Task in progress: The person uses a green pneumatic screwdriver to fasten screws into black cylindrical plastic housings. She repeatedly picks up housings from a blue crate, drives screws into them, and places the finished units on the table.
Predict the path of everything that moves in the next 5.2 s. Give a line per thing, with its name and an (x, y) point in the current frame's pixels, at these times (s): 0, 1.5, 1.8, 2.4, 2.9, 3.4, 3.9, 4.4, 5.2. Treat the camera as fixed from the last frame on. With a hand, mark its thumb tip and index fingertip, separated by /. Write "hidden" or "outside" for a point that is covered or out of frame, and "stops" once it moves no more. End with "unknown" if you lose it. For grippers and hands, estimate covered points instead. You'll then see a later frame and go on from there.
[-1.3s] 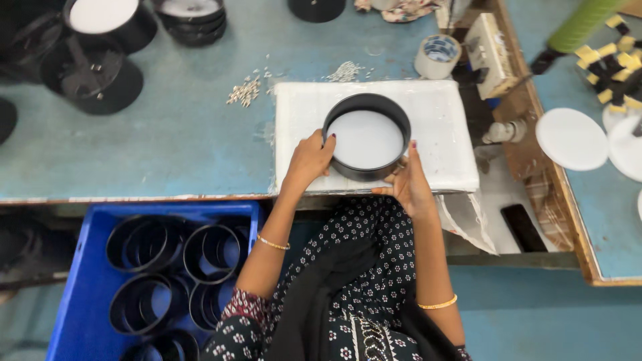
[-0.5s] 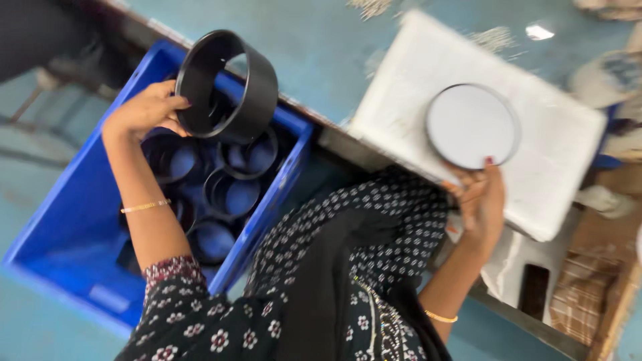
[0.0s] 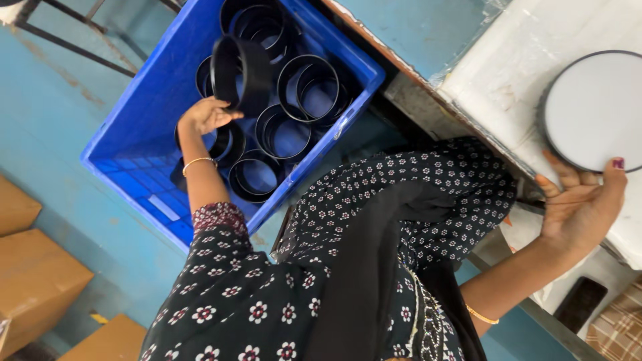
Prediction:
black hollow ring housing: (241, 76) (215, 89) stops
black round finned base: (599, 112) (559, 115) (579, 134) (601, 128) (605, 131) (608, 134) (615, 137) (618, 138) (608, 133)
white diffuser disc: (602, 111) (549, 120) (562, 128) (589, 144) (596, 147) (598, 151) (604, 153) (607, 153) (595, 148)
left hand: (233, 98)/(234, 96) (440, 68)/(463, 6) (559, 153)/(627, 118) (587, 143)/(617, 112) (587, 144)/(617, 114) (593, 150)/(621, 116) (598, 152)/(625, 121) (602, 152)/(630, 121) (595, 146)/(624, 114)
right hand: (616, 170)/(600, 154) (577, 167)/(612, 148) (585, 157)/(632, 131) outside outside outside outside outside outside

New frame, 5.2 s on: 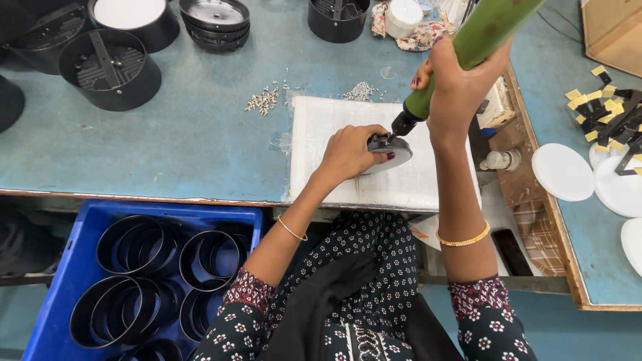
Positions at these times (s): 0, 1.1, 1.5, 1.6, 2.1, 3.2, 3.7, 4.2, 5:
black round finned base: (387, 149) (384, 156) (376, 168) (374, 183) (358, 200) (297, 132) (270, 128) (342, 154) (376, 160)
white diffuser disc: (390, 159) (388, 165) hidden hidden hidden (302, 139) (279, 133) (347, 163) (378, 169)
green powered screwdriver: (463, 55) (470, 27) (535, 48) (535, 48) (535, 48) (535, 48) (535, 48) (535, 48) (484, 59)
left hand: (388, 159)/(385, 137) (382, 169)/(381, 146) (376, 181)/(379, 161) (370, 196)/(378, 176) (349, 224)/(373, 206) (298, 145)/(287, 125) (273, 135)/(260, 126) (342, 163)/(333, 144) (384, 162)/(368, 146)
right hand: (442, 44)/(475, 17) (403, 89)/(404, 80) (377, 118)/(373, 115) (373, 126)/(368, 121) (369, 141)/(361, 136) (332, 152)/(335, 128) (343, 142)/(340, 139) (485, 66)/(502, 56) (450, 55)/(469, 42)

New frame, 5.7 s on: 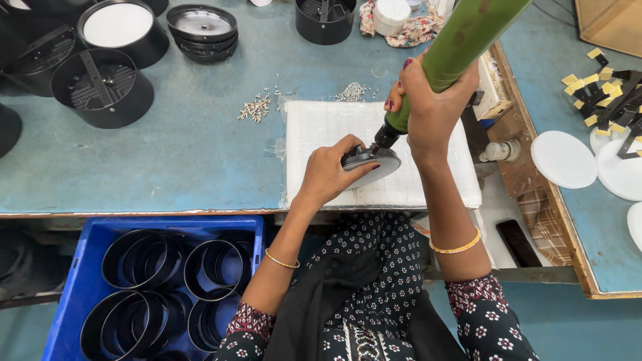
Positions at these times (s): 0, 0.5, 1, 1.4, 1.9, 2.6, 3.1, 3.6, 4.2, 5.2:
black round finned base: (370, 163) (368, 164) (364, 166) (362, 166) (364, 162) (351, 152) (342, 150) (307, 151) (302, 158) (332, 156)
white diffuser disc: (373, 171) (371, 172) (368, 180) (367, 179) (369, 175) (362, 158) (375, 168) (512, 192) outside hidden
green powered screwdriver: (448, 60) (446, 64) (448, 51) (444, 30) (515, 54) stops
left hand: (377, 167)/(361, 151) (376, 166)/(360, 151) (369, 172)/(354, 157) (367, 173)/(353, 157) (370, 168)/(354, 154) (365, 138)/(341, 136) (348, 131)/(336, 134) (274, 139)/(287, 134) (280, 151)/(281, 149) (304, 150)/(300, 144)
right hand: (410, 63)/(427, 57) (409, 66)/(422, 67) (417, 44)/(433, 36) (381, 91)/(380, 87) (363, 75)/(356, 76) (377, 153)/(378, 145) (383, 167)/(387, 157) (549, 209)/(550, 211) outside (477, 171)/(472, 169)

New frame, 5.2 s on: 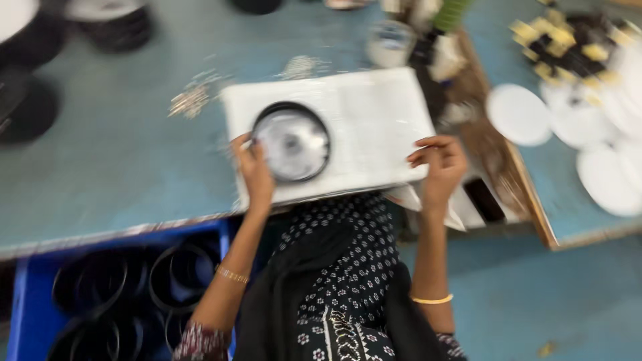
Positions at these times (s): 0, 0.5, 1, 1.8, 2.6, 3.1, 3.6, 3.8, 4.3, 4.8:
black round finned base: (290, 141) (266, 123) (213, 83) outside outside outside outside outside hidden hidden
green powered screwdriver: (447, 18) (447, 18) (447, 18) (447, 18) (447, 18) outside outside outside outside outside
black cylindrical housing with insert: (255, 5) (255, 5) (255, 5) outside (282, 72) (336, 133) (340, 131) stops
left hand: (256, 142)/(251, 135) (217, 126)/(217, 125) unknown
right hand: (436, 143)/(431, 141) (379, 126)/(376, 130) (377, 125)/(374, 131) (373, 128)/(372, 130) (431, 86)/(448, 77) outside outside outside outside outside

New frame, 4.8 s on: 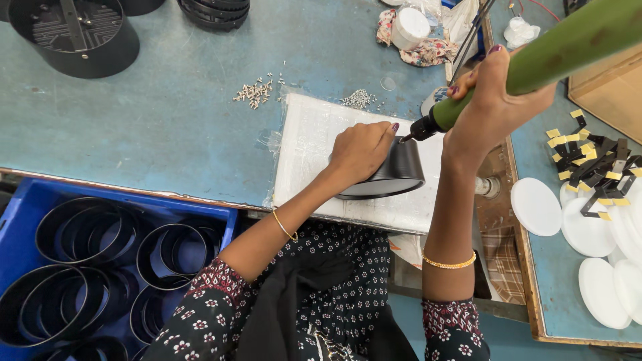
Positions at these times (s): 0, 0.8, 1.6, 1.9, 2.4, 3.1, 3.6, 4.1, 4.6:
green powered screwdriver: (527, 68) (533, 61) (475, 46) (479, 45) (494, 60) (556, 75) (530, 76) (524, 79) (524, 83)
black cylindrical housing with insert: (381, 168) (383, 170) (387, 166) (387, 166) (395, 169) (366, 176) (371, 175) stops
left hand: (394, 125)/(384, 145) (403, 145)/(403, 139) (288, 93)/(283, 89) (296, 113)/(281, 85) (359, 196)/(348, 151) (371, 185)/(374, 140) (384, 187)/(384, 142) stops
right hand: (502, 48)/(509, 60) (525, 31)/(537, 36) (451, 33)/(474, 23) (455, 32)/(479, 24) (476, 43)/(504, 32) (545, 45)/(560, 46) (501, 49)/(501, 61) (501, 55)/(502, 67) (501, 56)/(505, 69)

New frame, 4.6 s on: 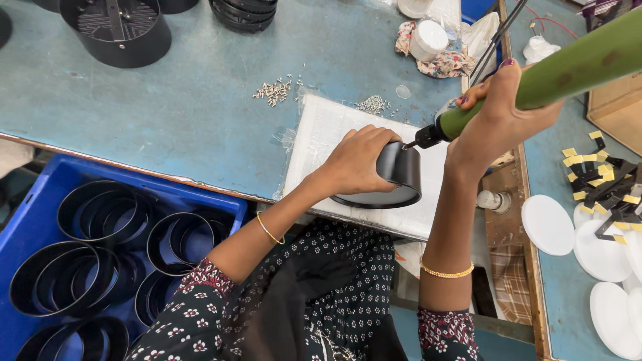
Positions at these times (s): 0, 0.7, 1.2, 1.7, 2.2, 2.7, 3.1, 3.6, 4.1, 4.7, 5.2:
green powered screwdriver: (532, 84) (551, 59) (492, 50) (500, 60) (545, 89) (621, 122) stops
black cylindrical housing with insert: (379, 174) (377, 175) (383, 174) (383, 174) (377, 170) (363, 169) (352, 171) (353, 171) (350, 172) (357, 171) (369, 175)
black bracket with yellow tape: hidden hidden hidden hidden (378, 160) (362, 152) (356, 157) (504, 187) outside outside outside
left hand: (395, 188)/(397, 144) (402, 143)/(396, 140) (325, 106)/(322, 103) (359, 129)/(355, 112) (367, 207)/(362, 190) (354, 177)/(356, 167) (346, 178)/(348, 170) (349, 179)/(352, 169) (347, 178)/(352, 169) (352, 212)/(349, 207) (329, 140)/(341, 140)
right hand: (513, 63)/(517, 75) (539, 37)/(541, 47) (466, 44)/(493, 42) (478, 50)/(494, 49) (520, 76)/(555, 68) (360, 166)/(371, 164) (351, 167)/(360, 173) (511, 229)/(500, 240) outside (472, 220)/(463, 215) (398, 187)/(393, 174)

